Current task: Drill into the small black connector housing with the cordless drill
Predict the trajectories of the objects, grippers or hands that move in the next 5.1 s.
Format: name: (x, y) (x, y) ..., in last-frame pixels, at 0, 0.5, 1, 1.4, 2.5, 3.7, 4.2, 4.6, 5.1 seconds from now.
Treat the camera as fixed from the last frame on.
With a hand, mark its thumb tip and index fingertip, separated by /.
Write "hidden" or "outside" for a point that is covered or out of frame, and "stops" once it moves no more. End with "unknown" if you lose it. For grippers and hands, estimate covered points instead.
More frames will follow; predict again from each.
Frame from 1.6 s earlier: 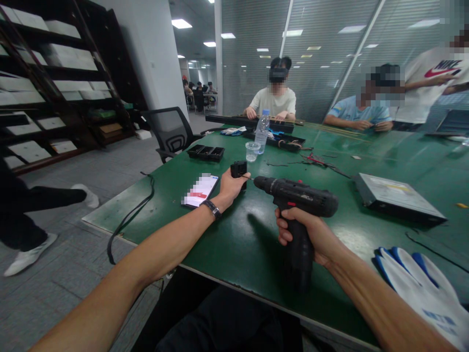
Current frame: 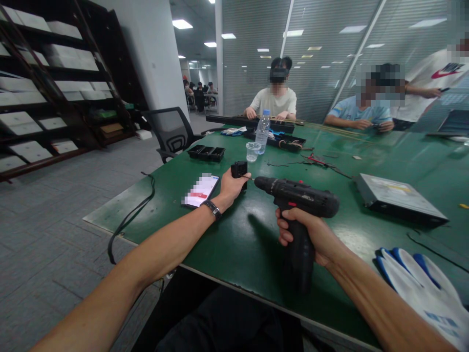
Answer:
right hand: (280, 213)/(279, 217) (281, 213)/(279, 218) (281, 214)/(281, 217) (281, 214)/(281, 218) (282, 205)/(274, 207) (282, 213)/(280, 217) stops

